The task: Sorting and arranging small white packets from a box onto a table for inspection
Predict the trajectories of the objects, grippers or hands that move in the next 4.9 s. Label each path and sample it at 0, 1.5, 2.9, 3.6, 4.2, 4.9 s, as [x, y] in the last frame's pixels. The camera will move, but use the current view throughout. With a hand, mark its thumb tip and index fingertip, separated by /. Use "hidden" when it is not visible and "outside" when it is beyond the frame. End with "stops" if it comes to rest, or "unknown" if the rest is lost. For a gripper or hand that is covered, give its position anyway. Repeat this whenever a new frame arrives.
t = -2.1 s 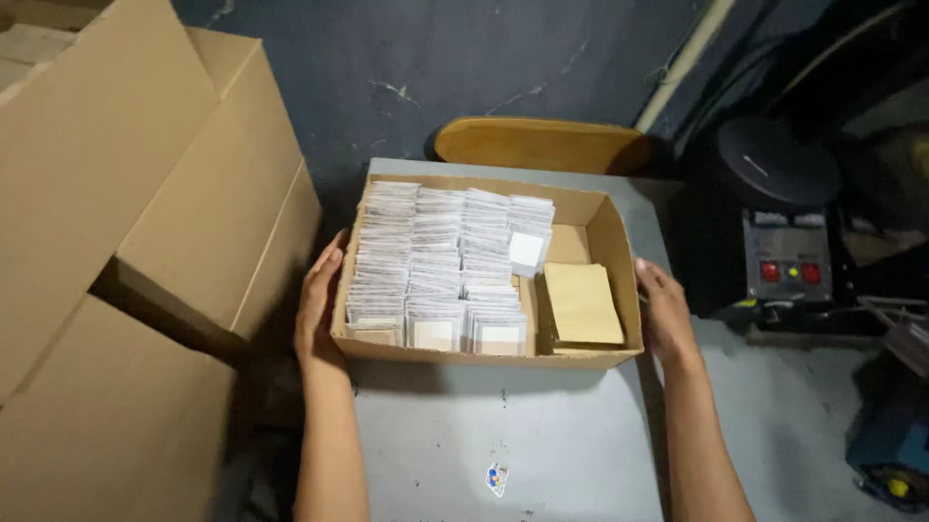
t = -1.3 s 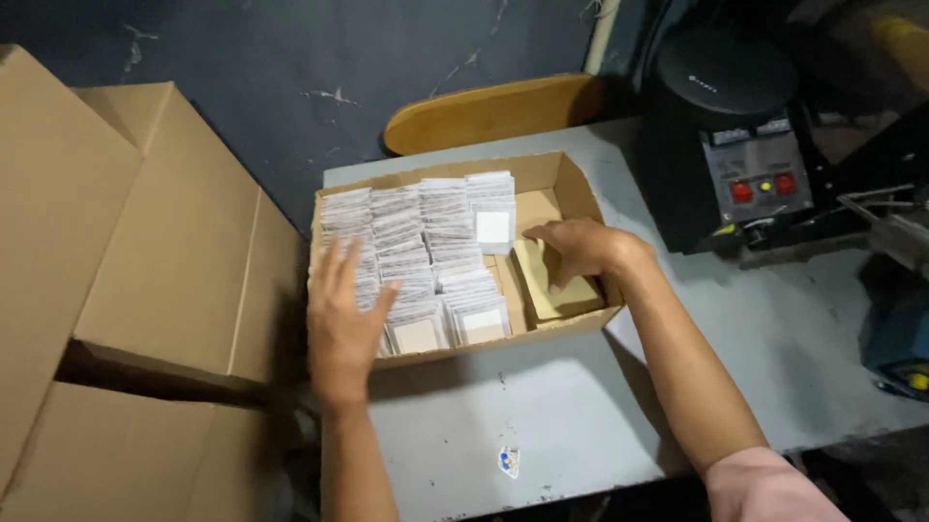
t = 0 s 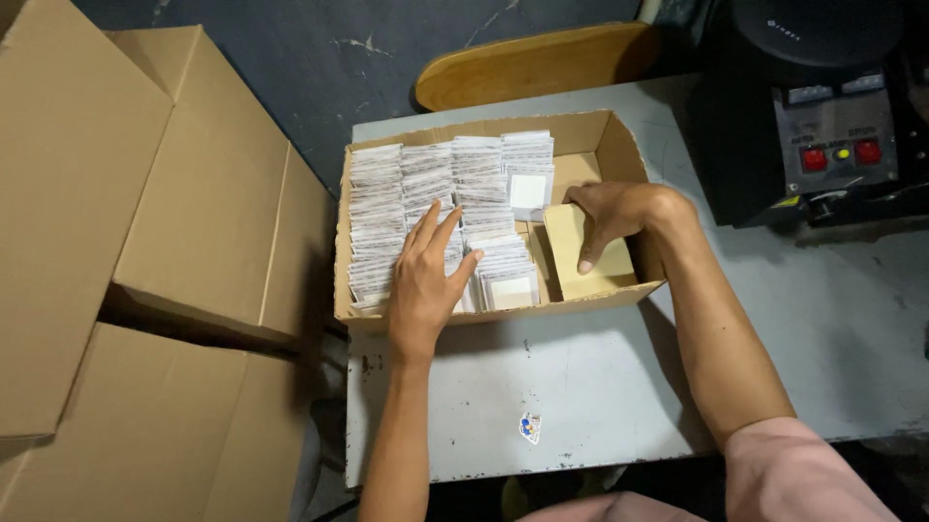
stack of tan envelopes: [589, 252] [589, 250] [675, 160] [648, 211] [588, 263] [541, 396]
single tan envelope: hidden hidden [584, 257] [597, 190] [584, 207] hidden
left hand: [479, 257]/[460, 213] [479, 257]/[455, 214] [574, 245]/[580, 228] [583, 188]/[577, 187] [462, 402]/[450, 246] [517, 440]/[488, 380]
right hand: [589, 276]/[568, 213] [575, 273]/[566, 211] [675, 179]/[691, 136] [659, 223]/[655, 183] [612, 286]/[627, 223] [548, 429]/[554, 359]

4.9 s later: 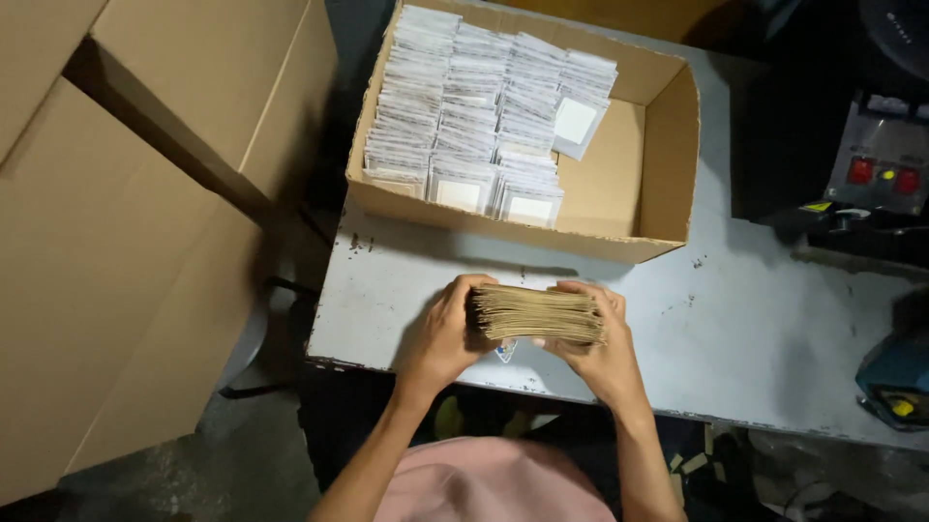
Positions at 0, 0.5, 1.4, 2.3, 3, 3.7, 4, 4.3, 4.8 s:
stack of tan envelopes: [539, 315] [534, 310] [521, 322] [530, 337] [762, 270] [704, 197] stops
left hand: [502, 350]/[492, 286] [517, 342]/[483, 293] [490, 338]/[494, 303] [512, 318]/[500, 298] [505, 270]/[467, 233] [504, 246]/[399, 218] [447, 232]/[351, 208] [359, 176]/[332, 153] [370, 160]/[356, 158]
right hand: [533, 348]/[560, 285] [549, 352]/[594, 267] [535, 344]/[546, 281] [548, 336]/[552, 304] [783, 261]/[774, 244] [708, 185]/[739, 172] [712, 188]/[737, 165] [711, 183]/[742, 173] [649, 257]/[715, 165]

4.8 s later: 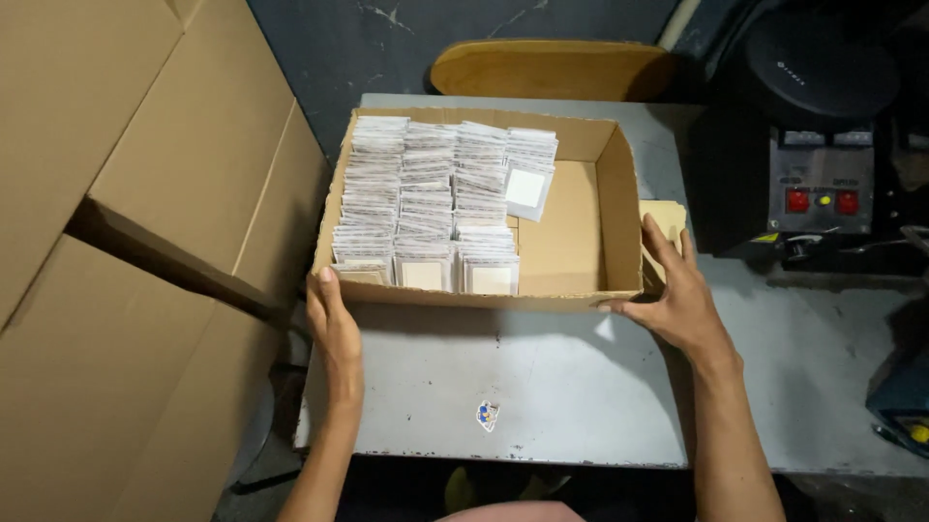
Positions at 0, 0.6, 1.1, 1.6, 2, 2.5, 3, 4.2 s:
stack of tan envelopes: [660, 232] [660, 232] [654, 251] stops
small white packet: [525, 188] [525, 188] [525, 188] [525, 188] [525, 188] [525, 188] [519, 186] [525, 266]
left hand: [322, 264]/[320, 258] [333, 268]/[329, 251] [335, 264]/[326, 251] [334, 270]/[296, 251] [391, 216]/[390, 197] [441, 216]/[436, 199] [443, 221]/[437, 202] [505, 267]/[489, 257]
right hand: [607, 311]/[649, 218] [598, 320]/[648, 219] [637, 306]/[645, 240] [639, 303]/[653, 237] [650, 295]/[661, 226] [556, 180]/[557, 147] [543, 178]/[546, 161] [534, 266]/[586, 208]

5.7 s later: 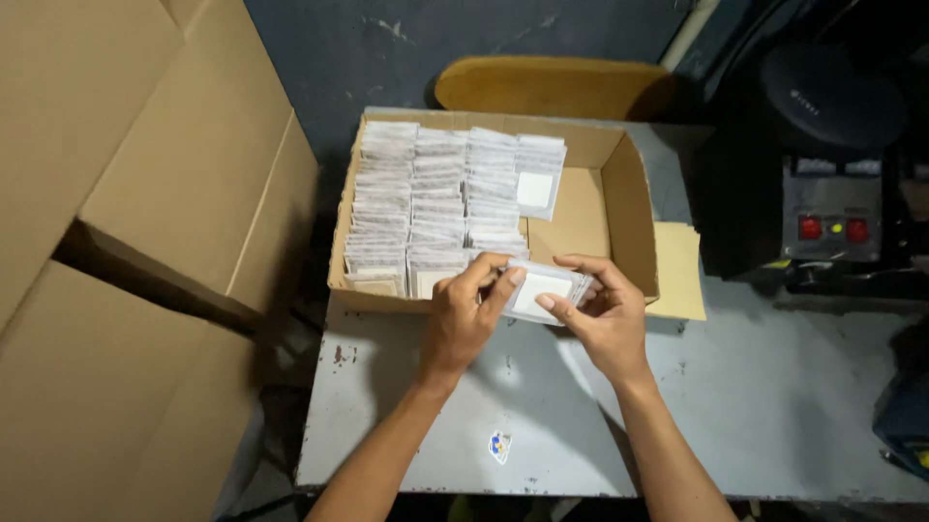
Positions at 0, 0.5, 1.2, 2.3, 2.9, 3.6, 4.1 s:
small white packet: [544, 293] [555, 288] [550, 289] [555, 290] [573, 296] [552, 263] [559, 264]
left hand: [517, 273]/[517, 273] [528, 280]/[523, 273] [534, 288]/[523, 272] [539, 290]/[517, 288] [565, 315]/[548, 280] [538, 293]/[520, 264] [535, 285]/[529, 283]
right hand: [541, 300]/[562, 258] [550, 297]/[587, 238] [548, 297]/[574, 248] [550, 298]/[582, 243] [577, 282]/[591, 271] [558, 292]/[582, 243] [569, 283]/[588, 250]

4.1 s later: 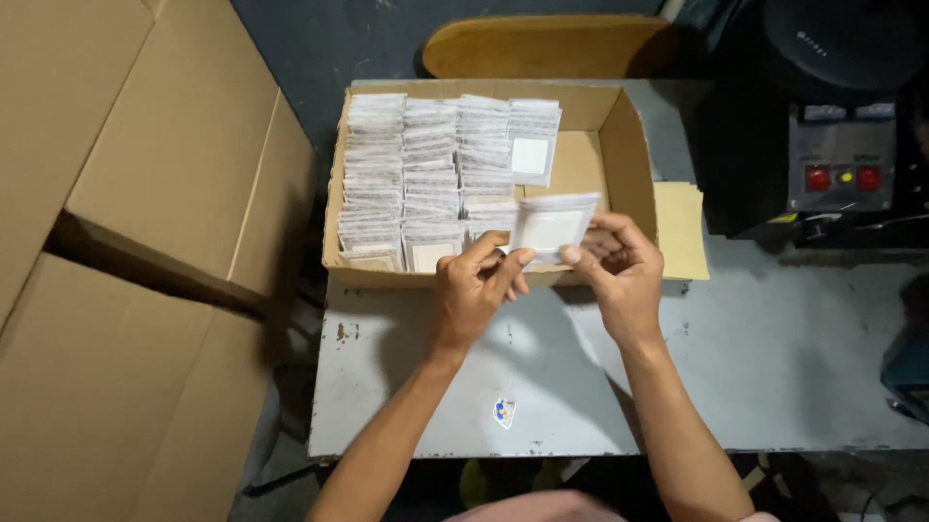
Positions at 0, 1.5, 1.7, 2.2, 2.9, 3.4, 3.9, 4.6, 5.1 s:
small white packet: [553, 229] [528, 242] [529, 242] [541, 242] [546, 281] [552, 252] [537, 234] [552, 236] [562, 222]
left hand: [529, 252]/[523, 251] [522, 256]/[479, 191] [519, 248]/[472, 187] [527, 264]/[492, 199] [529, 256]/[519, 273] [534, 282]/[518, 233] [519, 259]/[504, 225] [527, 266]/[512, 226] [514, 250]/[504, 226]
right hand: [565, 249]/[584, 214] [566, 243]/[564, 241] [563, 244]/[564, 253] [561, 247]/[565, 245] [552, 260]/[554, 261] [553, 252]/[562, 239] [538, 264]/[546, 241] [556, 250]/[574, 214] [568, 248]/[590, 207]

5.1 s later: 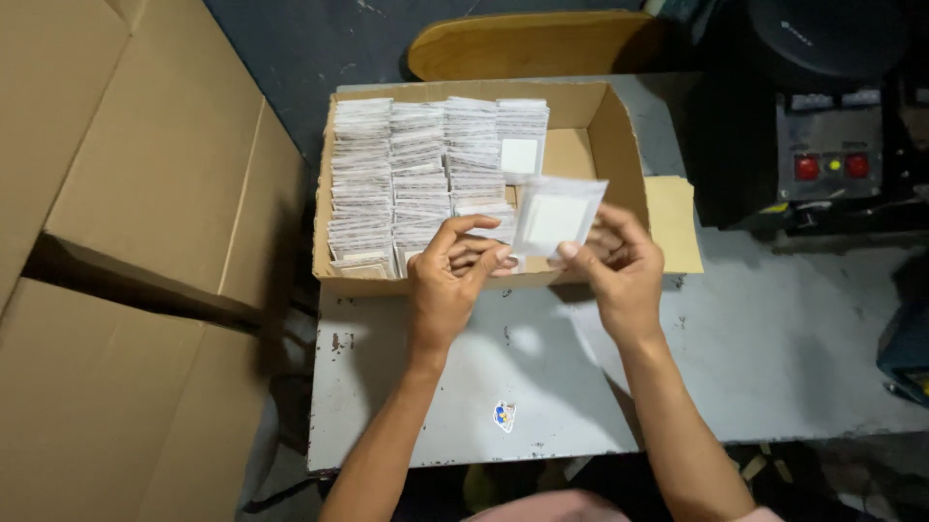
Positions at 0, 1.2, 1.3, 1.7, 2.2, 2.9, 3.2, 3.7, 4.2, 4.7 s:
small white packet: [556, 219] [672, 312] [674, 315] [661, 322] stops
small white packet: [520, 155] [520, 155] [520, 155] [520, 155] [520, 155] [521, 160] [534, 182] [519, 259] [523, 247] [540, 252]
left hand: [508, 250]/[498, 226] [529, 263]/[535, 239] [531, 263]/[536, 242] [523, 262]/[527, 236] [487, 245]/[484, 219] [492, 244]/[488, 221] [484, 237]/[461, 197] [505, 237]/[500, 232] [514, 244]/[507, 251] [537, 261]/[520, 243]
right hand: [562, 245]/[583, 203] [651, 333]/[708, 303] [647, 335]/[705, 309] [672, 314]/[721, 294] [557, 153]/[560, 139] [531, 150]/[538, 146] [552, 171]/[562, 165] [531, 238]/[533, 234] [559, 212]/[535, 213] [546, 223]/[545, 220]

